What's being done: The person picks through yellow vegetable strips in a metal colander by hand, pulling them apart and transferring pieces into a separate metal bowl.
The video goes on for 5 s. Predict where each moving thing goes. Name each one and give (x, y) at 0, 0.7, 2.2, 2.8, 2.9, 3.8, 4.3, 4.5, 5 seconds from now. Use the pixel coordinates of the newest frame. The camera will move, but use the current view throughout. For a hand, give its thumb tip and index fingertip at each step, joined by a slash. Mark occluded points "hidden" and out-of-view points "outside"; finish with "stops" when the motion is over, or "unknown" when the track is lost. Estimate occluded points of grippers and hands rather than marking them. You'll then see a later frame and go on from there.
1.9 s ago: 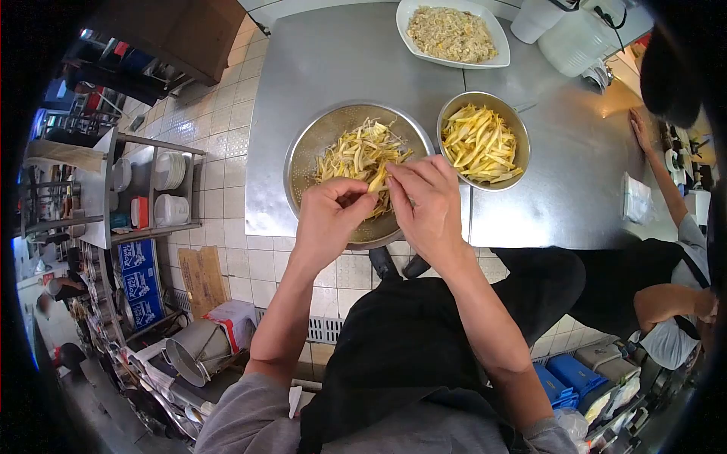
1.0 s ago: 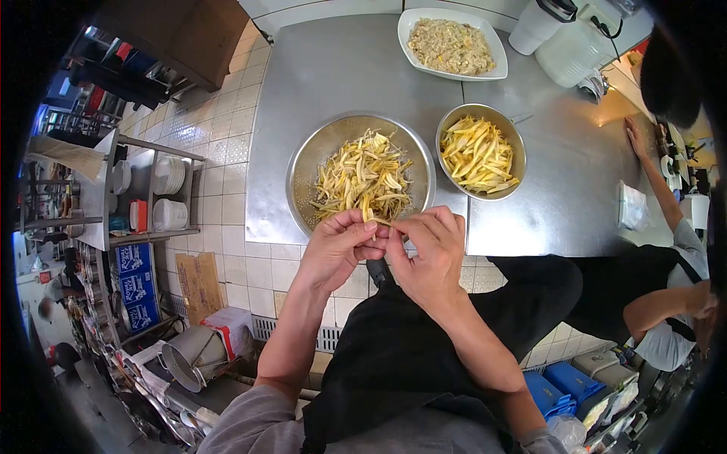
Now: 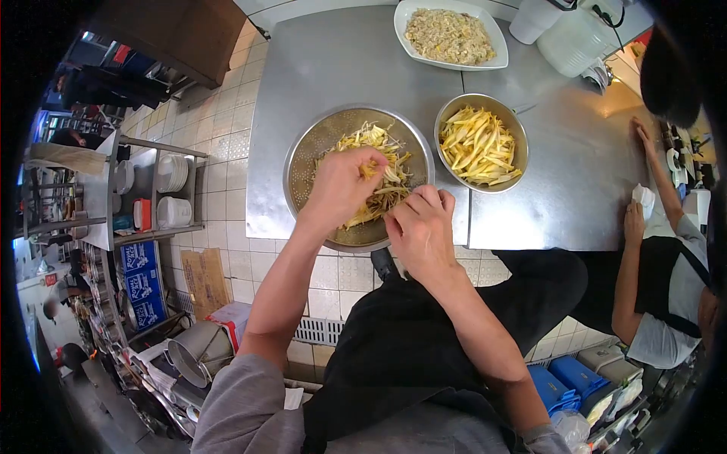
yellow vegetable strip: (367, 170) (332, 200) (339, 214) hidden hidden hidden hidden hidden hidden
yellow vegetable strip: hidden hidden hidden hidden hidden (341, 199) (364, 207) (367, 206) (372, 209)
left hand: (379, 172)/(379, 167) (345, 198)/(336, 197) (370, 208)/(380, 207) (467, 143)/(461, 137) (469, 135)/(462, 131) (341, 212)/(337, 209) (360, 208)/(368, 210) (362, 209)/(369, 211) (370, 209)/(375, 213)
right hand: (395, 222)/(394, 215) (392, 226)/(388, 211) (399, 198)/(404, 194) (398, 217)/(395, 206) (395, 218)/(393, 210) (395, 217)/(389, 204) (376, 234)/(378, 224) stops

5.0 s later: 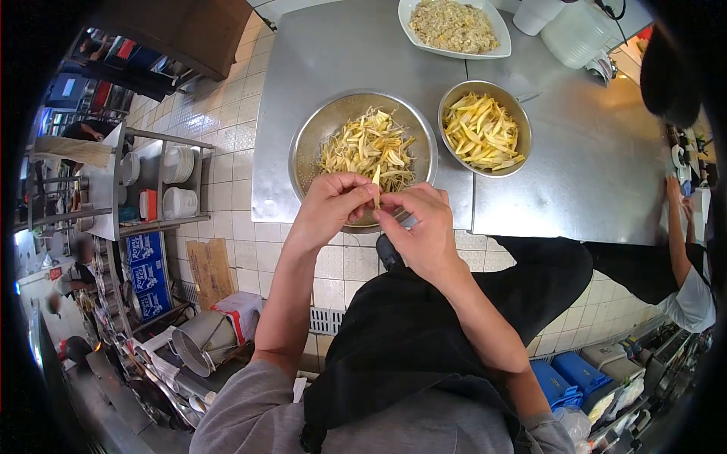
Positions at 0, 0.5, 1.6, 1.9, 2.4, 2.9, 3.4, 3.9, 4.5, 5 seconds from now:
yellow vegetable strip: (376, 188) (376, 198) (367, 213) hidden hidden hidden hidden hidden hidden hidden
yellow vegetable strip: hidden hidden hidden hidden hidden hidden (341, 167) (365, 179) (367, 189) hidden
left hand: (374, 189)/(378, 193) (374, 186)/(380, 193) (376, 198)/(372, 215) (462, 131)/(449, 137) (351, 195)/(346, 192) (337, 175)/(333, 176) (337, 170)/(337, 171) (358, 183)/(364, 188) (361, 187)/(372, 195) (352, 175)/(349, 161)
right hand: (382, 211)/(384, 204) (389, 210)/(390, 204) (421, 182)/(423, 179) (407, 189)/(407, 181) (402, 190)/(400, 182) (399, 189)/(397, 182) (393, 189)/(393, 183) (379, 177)/(375, 163) (381, 179)/(383, 172) (379, 194)/(380, 183)

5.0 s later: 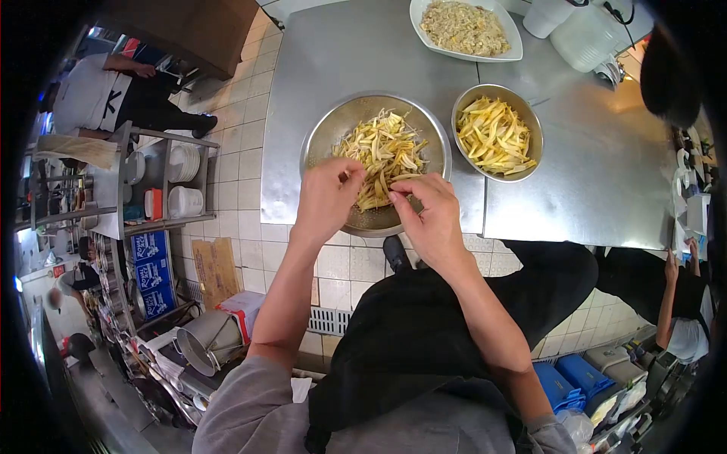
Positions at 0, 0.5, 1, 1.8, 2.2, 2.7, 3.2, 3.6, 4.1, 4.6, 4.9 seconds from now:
yellow vegetable strip: hidden hidden hidden (368, 179) (383, 189) (383, 191) (317, 150) (361, 133) (346, 123) (368, 166) (365, 176)
yellow vegetable strip: hidden hidden hidden hidden hidden hidden hidden hidden (372, 117) (390, 188) (387, 194)
left hand: (366, 178)/(362, 164) (375, 164)/(366, 132) (340, 156)/(342, 132) (350, 181)/(348, 193) (363, 192)/(370, 204) (378, 188)/(384, 205) (313, 137)/(325, 139) (364, 137)/(366, 129) (366, 121)/(365, 122) (387, 168)/(397, 175) (385, 176)/(396, 185)
right hand: (394, 198)/(395, 188) (398, 194)/(398, 188) (431, 179)/(428, 169) (413, 186)/(412, 172) (400, 192)/(400, 184) (391, 196)/(396, 191) (392, 204)/(395, 201) (402, 205)/(396, 193) (405, 182)/(402, 172) (405, 174)/(402, 161) (405, 179)/(403, 170)

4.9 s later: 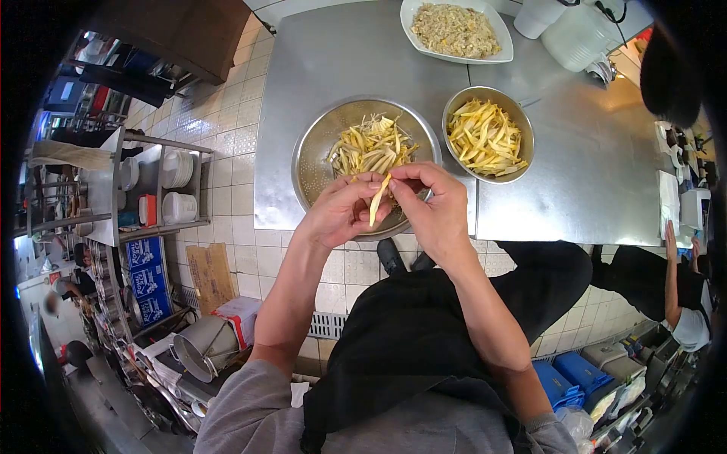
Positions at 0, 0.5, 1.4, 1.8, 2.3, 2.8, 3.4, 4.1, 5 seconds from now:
yellow vegetable strip: (356, 181) (352, 198) (345, 200) (343, 200) (344, 203) (342, 201) (321, 186) (323, 149) (334, 188)
yellow vegetable strip: (378, 199) (389, 198) (379, 195) (378, 195) (380, 195) (376, 196) (350, 190) hidden hidden
left hand: (376, 181)/(388, 189) (381, 191)/(389, 197) (375, 191)/(386, 198) (372, 192)/(377, 192) (378, 191)/(381, 194) (375, 190)/(376, 193) (340, 167)/(344, 169) (329, 155)/(322, 159) (356, 197)/(356, 194)
right hand: (396, 184)/(393, 175) (400, 185)/(403, 179) (397, 190)/(400, 184) (395, 192)/(396, 178) (394, 193)/(399, 183) (390, 204)/(399, 200) (383, 222)/(392, 217) (401, 210)/(400, 205) (388, 203)/(386, 184)

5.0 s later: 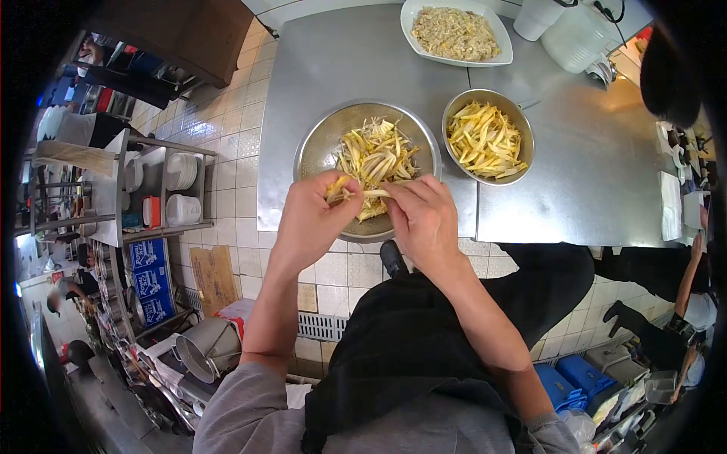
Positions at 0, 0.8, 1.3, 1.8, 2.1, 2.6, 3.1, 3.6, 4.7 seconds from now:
yellow vegetable strip: (335, 190) (355, 202) (359, 199) (333, 172) (314, 164) (345, 200) (316, 205) (346, 211) (348, 133)
yellow vegetable strip: (374, 194) (378, 192) (380, 193) (349, 195) (325, 172) hidden hidden hidden hidden
yellow vegetable strip: hidden hidden hidden hidden hidden hidden (339, 206) (374, 210) hidden
left hand: (356, 198)/(356, 196) (377, 202)/(375, 202) (385, 199)/(387, 205) (340, 163)/(354, 177) (315, 151)/(326, 158) (346, 202)/(336, 200) (329, 215)/(323, 209) (368, 221)/(364, 221) (362, 129)/(370, 138)
right hand: (388, 205)/(385, 186) (387, 201)/(384, 184) (393, 196)/(396, 190) (383, 206)/(387, 201) (403, 205)/(401, 198) (408, 206)/(403, 191) (397, 204)/(396, 195) (387, 215)/(385, 200) (394, 214)/(397, 207)

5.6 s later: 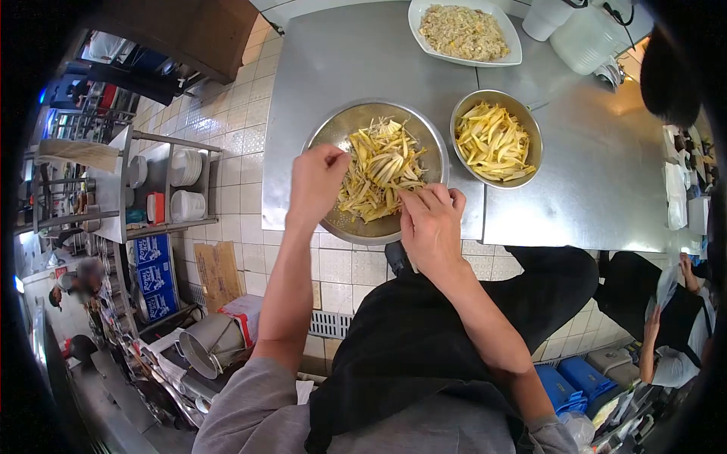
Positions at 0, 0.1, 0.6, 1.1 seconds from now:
yellow vegetable strip: hidden (364, 147) (349, 173) (383, 197)
left hand: (345, 154)/(342, 156) (360, 154)/(351, 156) (345, 173)/(349, 175) (381, 202)/(380, 204)
right hand: (401, 211)/(402, 199) (402, 212)/(402, 200) (396, 203)/(395, 184) (399, 197)/(398, 184)

